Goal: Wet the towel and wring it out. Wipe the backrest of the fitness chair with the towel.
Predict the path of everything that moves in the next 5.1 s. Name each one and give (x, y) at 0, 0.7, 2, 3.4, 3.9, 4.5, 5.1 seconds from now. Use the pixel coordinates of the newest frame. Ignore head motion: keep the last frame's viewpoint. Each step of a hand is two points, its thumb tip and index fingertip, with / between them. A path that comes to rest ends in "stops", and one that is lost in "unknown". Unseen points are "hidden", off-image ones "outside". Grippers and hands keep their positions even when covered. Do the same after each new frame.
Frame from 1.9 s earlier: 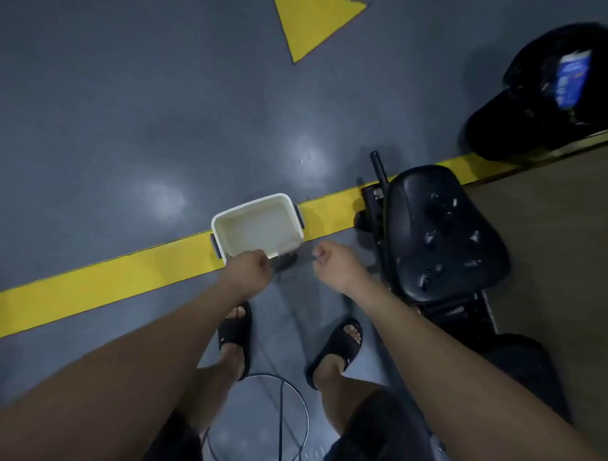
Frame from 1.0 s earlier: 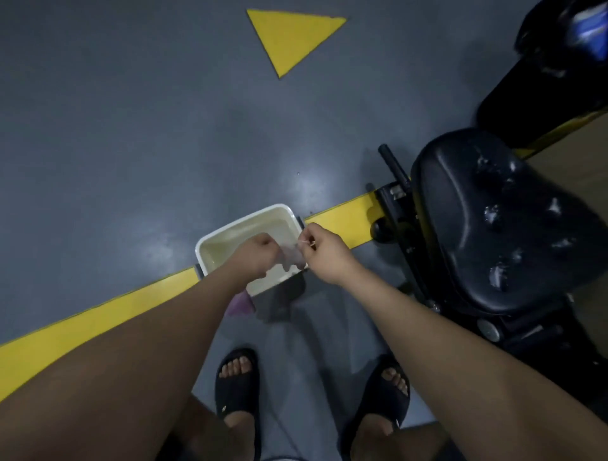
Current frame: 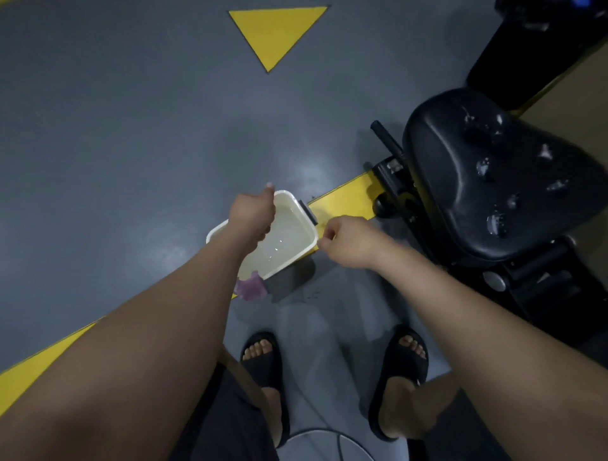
small whitish towel: hidden hidden (423, 213) (547, 219) (508, 216) (508, 197) (501, 188)
left hand: (268, 180)/(272, 211) (262, 195)/(264, 209) (429, 211)/(429, 227) (470, 207)/(467, 192) (466, 220)/(463, 175) (459, 225)/(464, 174) (455, 226)/(463, 174)
right hand: (322, 236)/(326, 243) (324, 231)/(327, 234) (480, 263)/(474, 257) (532, 242)/(531, 230) (518, 227)/(510, 218) (523, 213)/(511, 201) (515, 198)/(503, 192)

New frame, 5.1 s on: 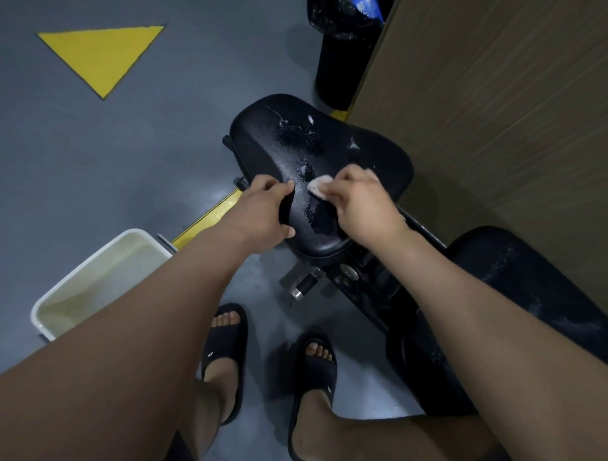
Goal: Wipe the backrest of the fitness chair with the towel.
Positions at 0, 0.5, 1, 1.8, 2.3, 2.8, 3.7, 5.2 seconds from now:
small whitish towel: (320, 185) (308, 223) (326, 212) (365, 190) (362, 189) (373, 162) (369, 174) (365, 131)
left hand: (291, 232)/(287, 178) (289, 229)/(288, 178) (291, 230)/(288, 178) (316, 207)/(304, 167) (332, 218)/(317, 170) stops
right hand: (331, 193)/(321, 189) (326, 231)/(310, 225) (343, 221)/(325, 212) (367, 209)/(360, 186) (369, 212)/(358, 185) (381, 177)/(369, 155) (364, 188)/(367, 183) (377, 133)/(356, 124)

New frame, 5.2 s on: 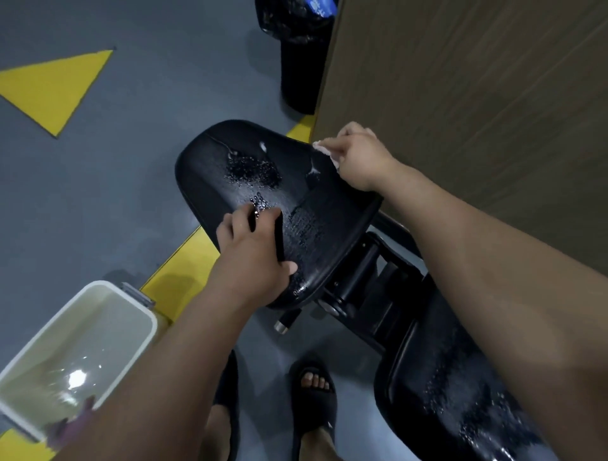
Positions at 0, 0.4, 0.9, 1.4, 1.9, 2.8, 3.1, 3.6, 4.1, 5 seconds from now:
small whitish towel: (326, 152) (316, 150) (318, 159) (297, 174) (290, 189) (265, 143) (240, 157) (249, 128) (213, 133) (190, 140)
left hand: (292, 261)/(275, 205) (294, 259)/(276, 205) (291, 261)/(277, 206) (293, 262)/(277, 207) (287, 266)/(238, 201) (282, 265)/(220, 200) (282, 265)/(221, 200) (283, 264)/(220, 200) (283, 264)/(220, 197) (283, 265)/(220, 193)
right hand: (339, 154)/(316, 145) (320, 147)/(310, 143) (324, 155)/(307, 146) (318, 196)/(298, 176) (306, 202)/(282, 176) (283, 157)/(263, 132) (262, 173)/(234, 148) (264, 139)/(252, 132) (229, 140)/(204, 132) (214, 127)/(189, 139)

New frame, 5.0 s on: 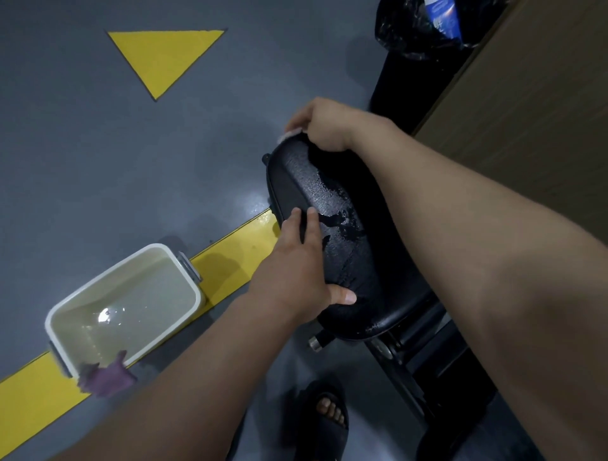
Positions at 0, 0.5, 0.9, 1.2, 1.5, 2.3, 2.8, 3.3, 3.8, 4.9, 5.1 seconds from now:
small whitish towel: (289, 136) (315, 161) (312, 155) (342, 198) (337, 145) (364, 187) (389, 251) (436, 277) (470, 280) (465, 277) (450, 293)
left hand: (357, 293)/(311, 199) (357, 293)/(311, 199) (356, 295)/(311, 201) (356, 294)/(310, 199) (357, 296)/(312, 199) (340, 300)/(313, 203) (333, 292)/(312, 204) (388, 294)/(386, 215) (396, 307)/(412, 253) (389, 303)/(413, 254) (390, 302)/(415, 254)
right hand: (317, 129)/(288, 135) (353, 176)/(312, 171) (342, 168)/(305, 154) (361, 202)/(340, 191) (355, 158)/(333, 141) (381, 201)/(362, 183) (427, 270)/(385, 254) (440, 301)/(439, 271) (463, 292)/(478, 272) (461, 291)/(476, 270) (445, 303)/(465, 280)

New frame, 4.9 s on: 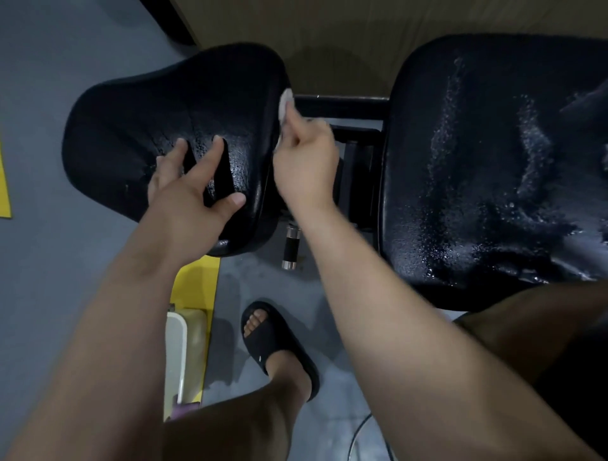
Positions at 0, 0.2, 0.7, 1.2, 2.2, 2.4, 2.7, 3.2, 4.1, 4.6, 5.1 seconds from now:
small whitish towel: (285, 106) (280, 133) (293, 110) (278, 182) (282, 169) (273, 212) (276, 211) (250, 254) (250, 261) (263, 266) (240, 276)
left hand: (239, 189)/(219, 133) (240, 188)/(220, 131) (241, 188)/(222, 128) (239, 189)/(220, 129) (221, 206)/(208, 151) (221, 207)/(206, 152) (218, 210)/(202, 159) (214, 227)/(197, 173) (217, 240)/(195, 182) stops
right hand: (293, 121)/(288, 90) (284, 144)/(280, 109) (295, 118)/(284, 106) (282, 188)/(279, 163) (285, 174)/(284, 148) (271, 222)/(272, 191) (282, 224)/(287, 195) (257, 255)/(254, 238) (259, 261)/(256, 252) (263, 261)/(266, 267) (251, 266)/(249, 278)

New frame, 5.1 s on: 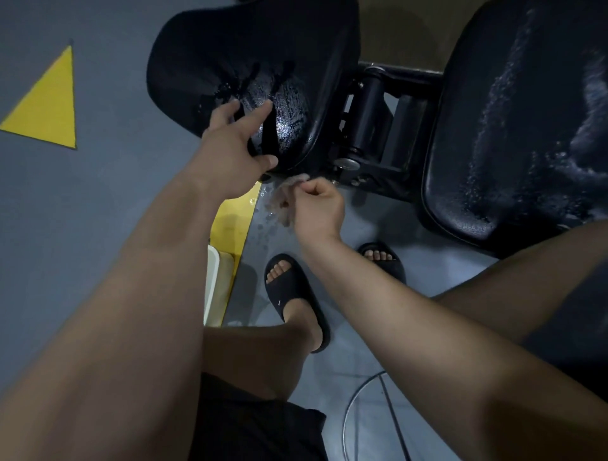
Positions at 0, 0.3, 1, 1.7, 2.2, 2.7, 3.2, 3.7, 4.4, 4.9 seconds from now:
small whitish towel: (287, 196) (310, 186) (360, 28) outside (336, 4) (339, 4) (329, 9) outside outside (346, 18)
left hand: (273, 155)/(264, 98) (274, 153)/(267, 95) (281, 104)/(267, 63) (277, 89)/(269, 53) (278, 90)/(269, 55) (278, 92)/(269, 57) (280, 91)/(271, 57) (280, 89)/(270, 54) (282, 87)/(274, 53) (283, 88)/(274, 50)
right hand: (297, 191)/(297, 196) (313, 179)/(314, 180) (368, 44)/(358, 43) outside outside outside outside outside outside outside/(338, 24)

